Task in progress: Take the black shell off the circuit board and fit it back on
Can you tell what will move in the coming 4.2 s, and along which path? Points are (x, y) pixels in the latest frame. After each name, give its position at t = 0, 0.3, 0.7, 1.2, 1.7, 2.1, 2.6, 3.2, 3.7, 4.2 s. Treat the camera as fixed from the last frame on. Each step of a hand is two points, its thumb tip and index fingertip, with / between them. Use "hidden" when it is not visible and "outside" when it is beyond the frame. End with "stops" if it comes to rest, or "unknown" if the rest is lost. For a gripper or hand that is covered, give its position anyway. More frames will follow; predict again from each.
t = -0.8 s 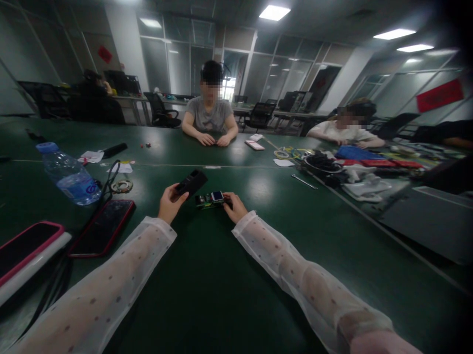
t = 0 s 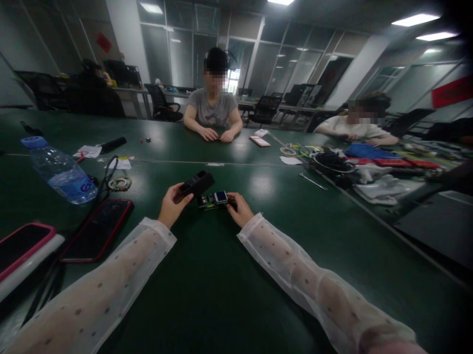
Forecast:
black plastic shell: (197, 185) (198, 185) (198, 185) (198, 185) (201, 185) (211, 192) (209, 192) (214, 201) stops
left hand: (191, 196)/(184, 185) (192, 196)/(185, 185) (192, 197)/(185, 185) (192, 197)/(185, 185) (194, 199)/(187, 185) (202, 205)/(198, 187) (202, 203)/(198, 186) (207, 213)/(205, 193) stops

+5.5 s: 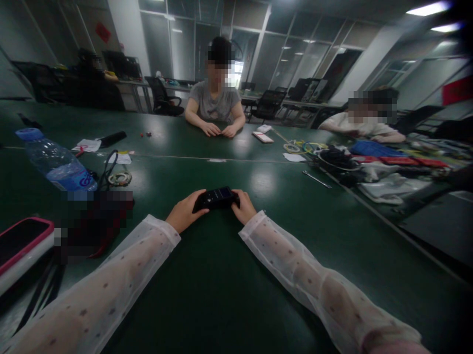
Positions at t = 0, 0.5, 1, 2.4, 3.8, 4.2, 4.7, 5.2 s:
black plastic shell: (214, 198) (214, 198) (214, 198) (209, 184) (189, 185) stops
left hand: (208, 210)/(207, 190) (208, 210)/(206, 190) (208, 209)/(207, 191) (200, 199)/(193, 181) (188, 195)/(178, 182) stops

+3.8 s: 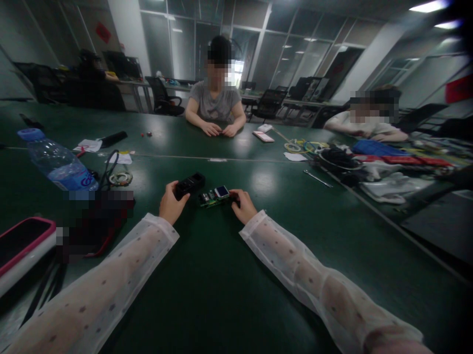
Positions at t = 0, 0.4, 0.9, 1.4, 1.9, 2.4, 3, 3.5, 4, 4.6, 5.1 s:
black plastic shell: (189, 185) (189, 185) (189, 185) (190, 185) (190, 182) (209, 184) (211, 195) (213, 196) (213, 197) (213, 199) (231, 184)
left hand: (188, 194)/(179, 182) (188, 194)/(180, 183) (189, 195)/(181, 183) (189, 195)/(180, 183) (189, 193)/(180, 181) (201, 199)/(195, 182) (206, 208)/(204, 191) (212, 215)/(206, 202) (206, 207)/(203, 188) (205, 213)/(201, 192) (205, 211)/(202, 194)
right hand: (234, 203)/(228, 192) (234, 204)/(228, 192) (234, 203)/(228, 192) (234, 203)/(228, 192) (234, 204)/(229, 192) (234, 204)/(229, 192) (235, 203)/(230, 192) (220, 208)/(221, 195) (218, 206)/(218, 190) (215, 208)/(219, 193) (229, 192)/(240, 183)

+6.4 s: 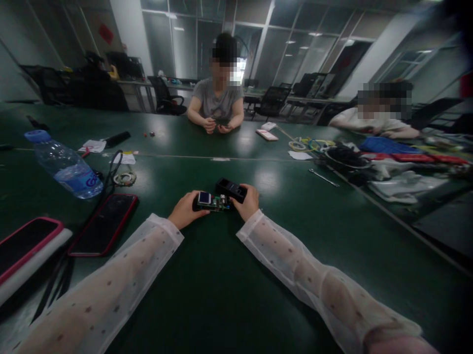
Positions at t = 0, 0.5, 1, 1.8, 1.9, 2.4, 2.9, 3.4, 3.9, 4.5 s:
black plastic shell: (231, 190) (235, 186) (239, 213) (228, 244) (224, 248) (219, 248) (217, 249) (216, 249) (216, 248) (222, 244)
circuit board with small screen: (213, 202) (214, 204) (211, 218) (207, 245) (206, 246) hidden hidden hidden hidden (208, 248)
left hand: (208, 212)/(206, 195) (209, 216)/(207, 198) (205, 235)/(203, 215) (203, 262)/(201, 234) (203, 262)/(201, 233) (202, 264)/(199, 222) (203, 266)/(201, 224) (201, 264)/(200, 234) (203, 266)/(198, 238) (200, 262)/(199, 231)
right hand: (232, 198)/(240, 186) (235, 194)/(246, 184) (239, 223)/(251, 206) (231, 258)/(239, 232) (228, 262)/(236, 235) (223, 261)/(228, 236) (220, 263)/(227, 232) (221, 264)/(225, 236) (221, 264)/(224, 236) (224, 263)/(232, 233)

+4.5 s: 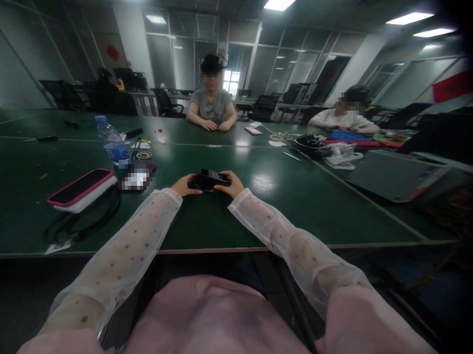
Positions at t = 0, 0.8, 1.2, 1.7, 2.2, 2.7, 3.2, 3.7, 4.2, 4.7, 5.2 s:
black plastic shell: (214, 178) (229, 172) (227, 172) (228, 173) (214, 175) (210, 183) (209, 183) (209, 183) (209, 183) (211, 182) (214, 178)
left hand: (201, 193)/(200, 179) (201, 192)/(201, 180) (201, 193)/(201, 181) (200, 192)/(201, 178) (200, 192)/(200, 178) (200, 193)/(201, 173) (191, 167)/(192, 169) (191, 174)/(176, 174) (193, 177)/(181, 177) (201, 184)/(199, 166) (202, 193)/(204, 174)
right hand: (215, 187)/(220, 175) (228, 177)/(238, 167) (236, 167)/(252, 156) (228, 179)/(236, 169) (218, 182)/(222, 170) (214, 193)/(216, 176) (229, 170)/(234, 174) (230, 176)/(239, 181) (226, 174)/(236, 182) (212, 192)/(217, 172) (215, 186)/(220, 175)

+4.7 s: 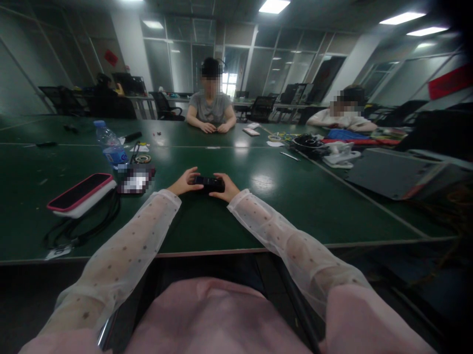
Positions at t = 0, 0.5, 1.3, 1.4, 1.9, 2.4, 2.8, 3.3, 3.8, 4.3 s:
black plastic shell: (209, 184) (212, 180) (226, 174) (226, 175) (225, 175) (225, 176) (225, 171) (217, 172) (212, 180) (211, 181)
left hand: (200, 186)/(198, 169) (201, 195)/(202, 176) stops
right hand: (211, 194)/(215, 174) (213, 188)/(218, 177) (225, 181)/(233, 173) (225, 181)/(233, 172) (226, 180)/(233, 172) (226, 182)/(233, 173) (224, 178)/(232, 169) (218, 180)/(224, 169) (215, 187)/(218, 174) (214, 188)/(218, 175)

